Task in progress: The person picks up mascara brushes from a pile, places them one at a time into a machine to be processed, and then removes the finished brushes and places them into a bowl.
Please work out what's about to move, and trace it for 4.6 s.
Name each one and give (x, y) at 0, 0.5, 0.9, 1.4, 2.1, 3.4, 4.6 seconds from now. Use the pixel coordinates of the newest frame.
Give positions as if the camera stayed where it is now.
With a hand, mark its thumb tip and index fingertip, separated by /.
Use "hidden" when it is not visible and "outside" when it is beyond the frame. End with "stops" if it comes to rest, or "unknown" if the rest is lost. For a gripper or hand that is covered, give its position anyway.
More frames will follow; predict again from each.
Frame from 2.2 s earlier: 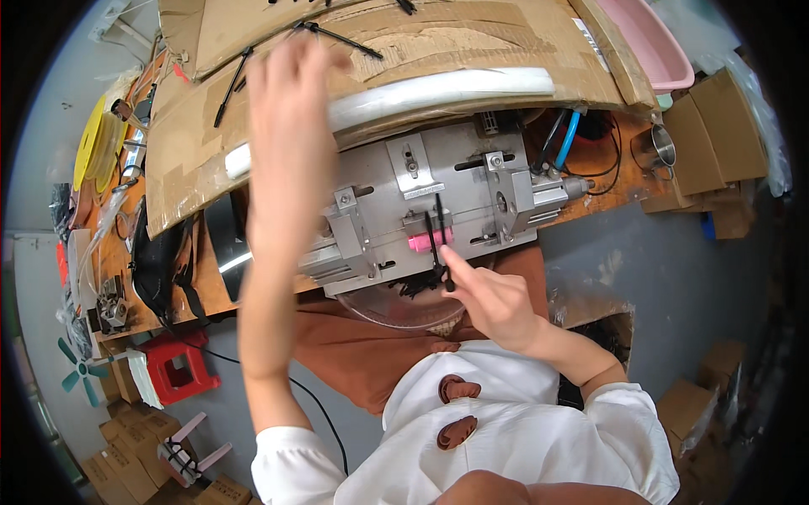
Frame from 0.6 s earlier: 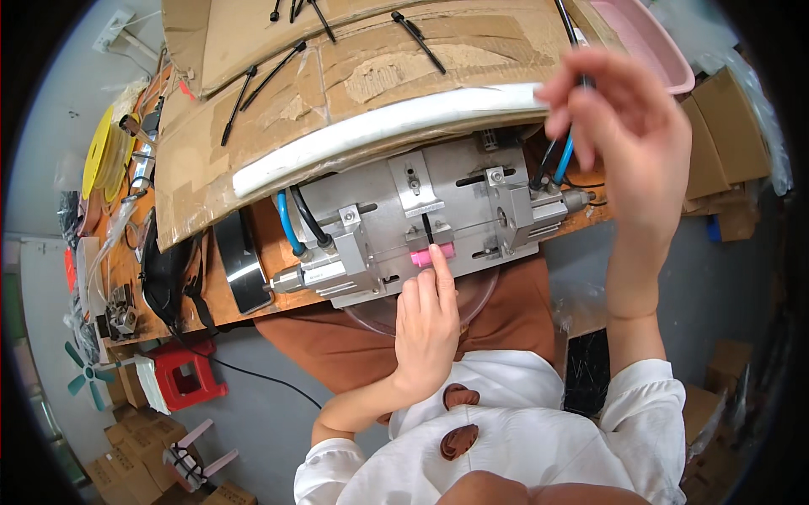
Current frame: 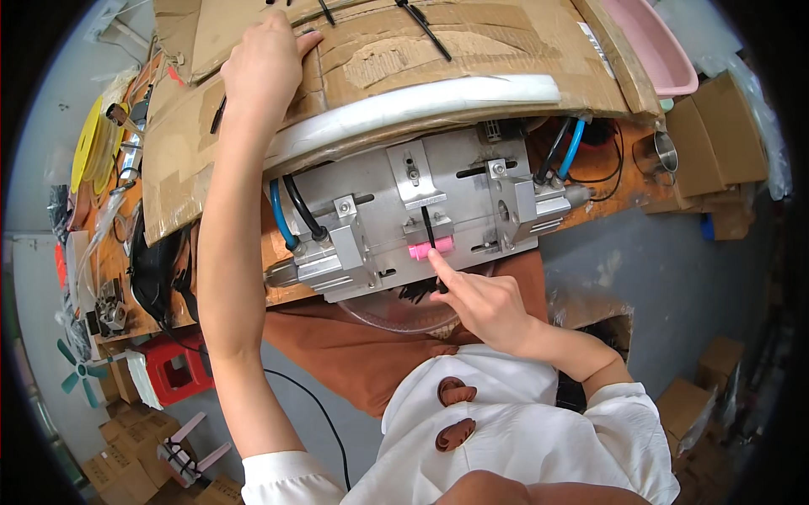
black mascara brush: (301, 34) (312, 88) (432, 231) hidden hidden hidden hidden
black mascara brush: (220, 111) (220, 111) (220, 111) (231, 66) (285, 104) hidden hidden
black mascara brush: (425, 29) (429, 124) (430, 187) (430, 248) (435, 244) hidden hidden
left hand: (316, 32)/(276, 37) (326, 152)/(319, 132) (433, 298)/(437, 245) (239, 60)/(220, 57) (311, 166)/(306, 141) (441, 346)/(441, 314) (466, 318)/(464, 319)
right hand: (437, 298)/(433, 248) outside outside (454, 299)/(438, 260) outside (452, 297)/(442, 237) (314, 2)/outside

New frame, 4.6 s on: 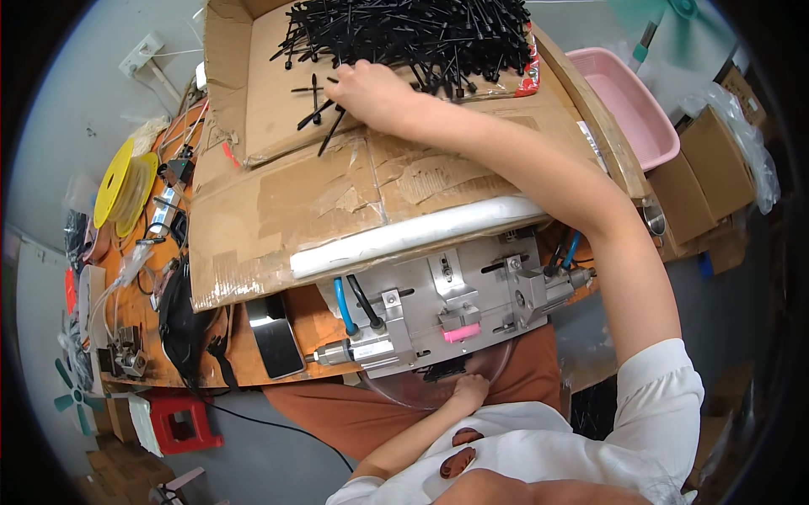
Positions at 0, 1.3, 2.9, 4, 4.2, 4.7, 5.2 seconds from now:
bunch of black mascara brushes: (373, 53) (382, 108) (412, 145) stops
black mascara brush: hidden (393, 191) (321, 161) (332, 248) (431, 322) (451, 317) hidden
black mascara brush: hidden hidden hidden (485, 164) (507, 165) (595, 174) (457, 326)
left hand: (480, 389)/(478, 390) (400, 192)/(388, 176) (322, 231)/(320, 197) (360, 304)/(332, 240) (437, 380)/(438, 332) (459, 368)/(461, 325) (381, 205)/(382, 192)
right hand: (351, 100)/(342, 92) (420, 92)/(373, 85) (503, 137)/(507, 135) (490, 158)/(483, 146) (478, 126)/(472, 121) (585, 219)/(587, 188) (469, 371)/(460, 336)

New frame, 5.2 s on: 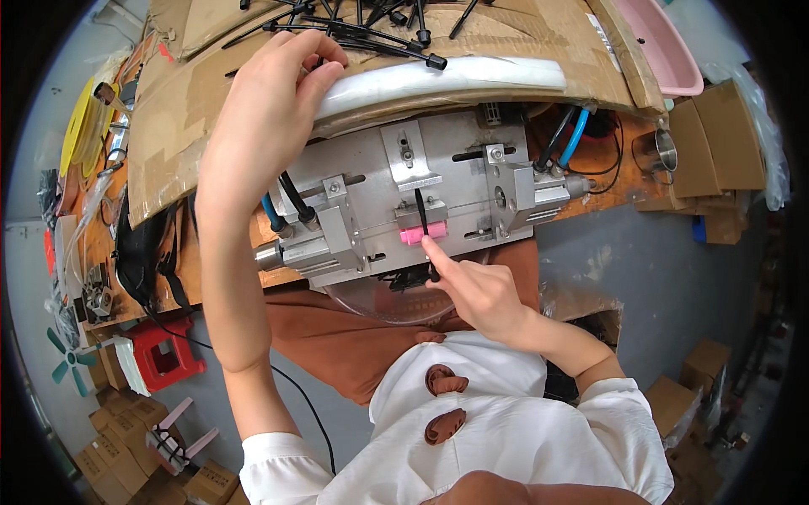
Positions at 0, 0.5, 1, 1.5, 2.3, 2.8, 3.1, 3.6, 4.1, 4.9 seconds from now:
black mascara brush: (319, 58) (377, 151) (420, 224) hidden hidden hidden hidden hidden hidden hidden
black mascara brush: (464, 18) (464, 18) (493, 120) (509, 224) hidden hidden hidden hidden hidden hidden
black mascara brush: (235, 72) (235, 72) (235, 72) (235, 72) (418, 226) hidden hidden hidden hidden hidden
black mascara brush: (392, 49) (392, 49) (392, 49) (392, 49) (405, 39) (573, 46) (436, 233) (436, 243) hidden hidden
black mascara brush: hidden (352, 44) (352, 44) (352, 44) (352, 44) (352, 44) (363, 40) (330, 87) (429, 216) hidden
black mascara brush: hidden hidden hidden hidden hidden hidden hidden hidden (581, 32) (425, 221)
black mascara brush: hidden hidden hidden hidden hidden hidden hidden hidden (326, 22) (307, 40)
right hand: (438, 285)/(426, 240) (525, 22)/outside outside (497, 254)/(499, 227) (436, 46)/(426, 20) (552, 74)/(540, 39) (444, 285)/(438, 245) (477, 113)/(458, 71) (557, 45)/(554, 26) (448, 279)/(434, 231)

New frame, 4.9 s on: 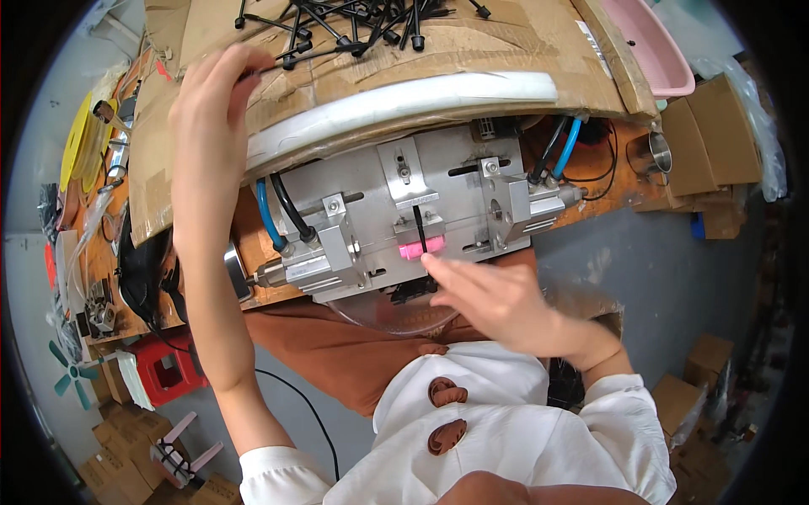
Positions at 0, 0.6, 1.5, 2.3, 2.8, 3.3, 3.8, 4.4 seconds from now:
black mascara brush: (297, 58) (418, 230) hidden hidden hidden hidden hidden hidden
black mascara brush: hidden (260, 63) (264, 72) (428, 260) hidden hidden hidden hidden
black mascara brush: hidden hidden hidden (493, 222) (425, 231) hidden hidden hidden
black mascara brush: hidden hidden (290, 38) (290, 38) (284, 77) (400, 235) (416, 229) hidden
black mascara brush: hidden hidden hidden hidden hidden hidden (579, 66) (420, 233)
left hand: (249, 81)/(260, 57) (439, 289)/(427, 245) (274, 83)/(260, 73) (392, 245)/(406, 179) (286, 147)/(299, 113) (402, 309)/(408, 263) (420, 297)/(425, 241) (357, 278)/(340, 204)
right hand: (446, 290)/(429, 244) outside (442, 286)/(428, 239) (510, 250)/(508, 220) (440, 290)/(426, 246) (332, 29)/(325, 26) (579, 123)/(566, 73) (436, 293)/(423, 247)

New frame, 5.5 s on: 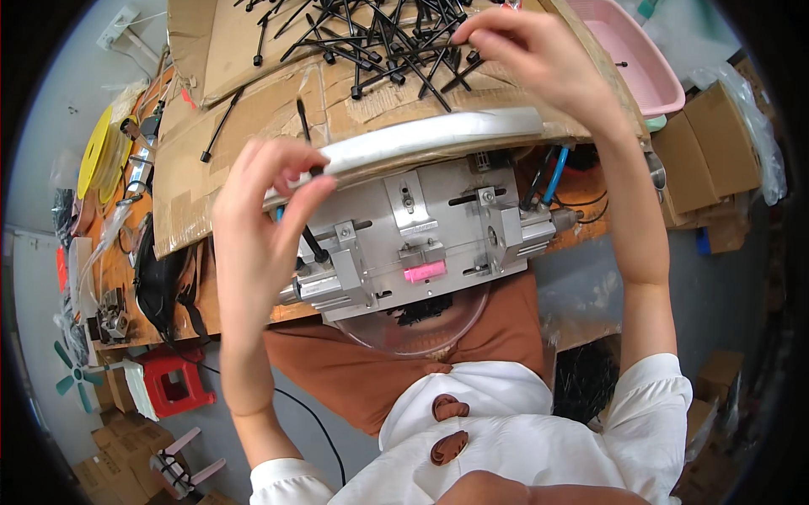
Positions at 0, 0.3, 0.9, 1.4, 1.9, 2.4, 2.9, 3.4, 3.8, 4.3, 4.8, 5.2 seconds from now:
black mascara brush: (305, 129) (416, 258) (434, 267) hidden hidden hidden hidden hidden hidden hidden hidden hidden
black mascara brush: (453, 45) (461, 110) (467, 253) (429, 264) hidden hidden hidden hidden hidden hidden hidden hidden
black mascara brush: (222, 124) (222, 124) (222, 124) (227, 127) (423, 255) (424, 267) (424, 267) (424, 267) hidden hidden hidden hidden
black mascara brush: hidden hidden hidden hidden hidden hidden hidden (285, 108) (425, 255) (439, 266) hidden hidden
black mascara brush: hidden hidden hidden hidden hidden hidden hidden hidden (559, 87) (459, 262) (431, 286) hidden
black mascara brush: hidden hidden hidden hidden hidden hidden hidden hidden (331, 81) (331, 81) (285, 127) (426, 262)
left hand: (328, 189)/(320, 170) (419, 322)/(422, 273) (333, 260)/(344, 220) (224, 190)/(225, 145) (424, 321)/(426, 267) (364, 126)/(370, 90) (288, 49)/(297, 39) (306, 183)/(290, 115) (428, 315)/(428, 268) (350, 198)/(355, 153) (286, 184)/(284, 160) (427, 326)/(432, 276)
right hand: (476, 42)/(459, 28) (580, 13)/(535, 14) (470, 308)/(472, 269) (446, 292)/(433, 246) (401, 42)/(419, 41) (388, 37)/(397, 25) outside outside (618, 110)/(574, 86) (458, 313)/(458, 270) (442, 272)/(408, 226) (304, 15)/(305, 16)

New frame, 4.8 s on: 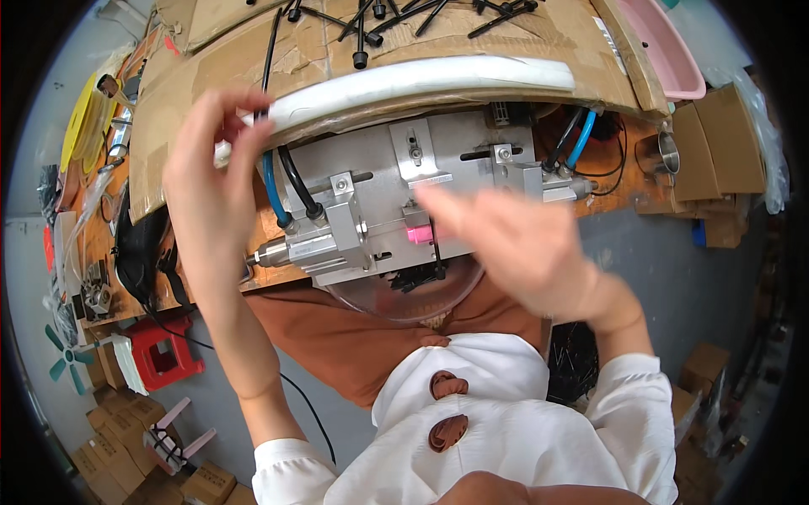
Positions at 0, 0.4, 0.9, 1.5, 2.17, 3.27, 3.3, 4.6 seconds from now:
black mascara brush: (269, 61) (427, 223) (431, 210) (433, 262) hidden hidden hidden hidden
black mascara brush: hidden hidden hidden (613, 50) (447, 236) hidden hidden hidden
black mascara brush: hidden hidden (343, 49) (386, 205) (427, 229) hidden hidden hidden
black mascara brush: hidden hidden hidden (332, 18) (332, 18) (428, 212) (427, 207) hidden
left hand: (268, 133)/(267, 105) (424, 294)/(433, 240) (420, 276)/(433, 216) (399, 278)/(394, 215) (374, 68)/(350, 32) (419, 279)/(433, 220) (409, 265)/(425, 203) (280, 136)/(282, 88)
right hand: (447, 234)/(412, 179) outside unknown

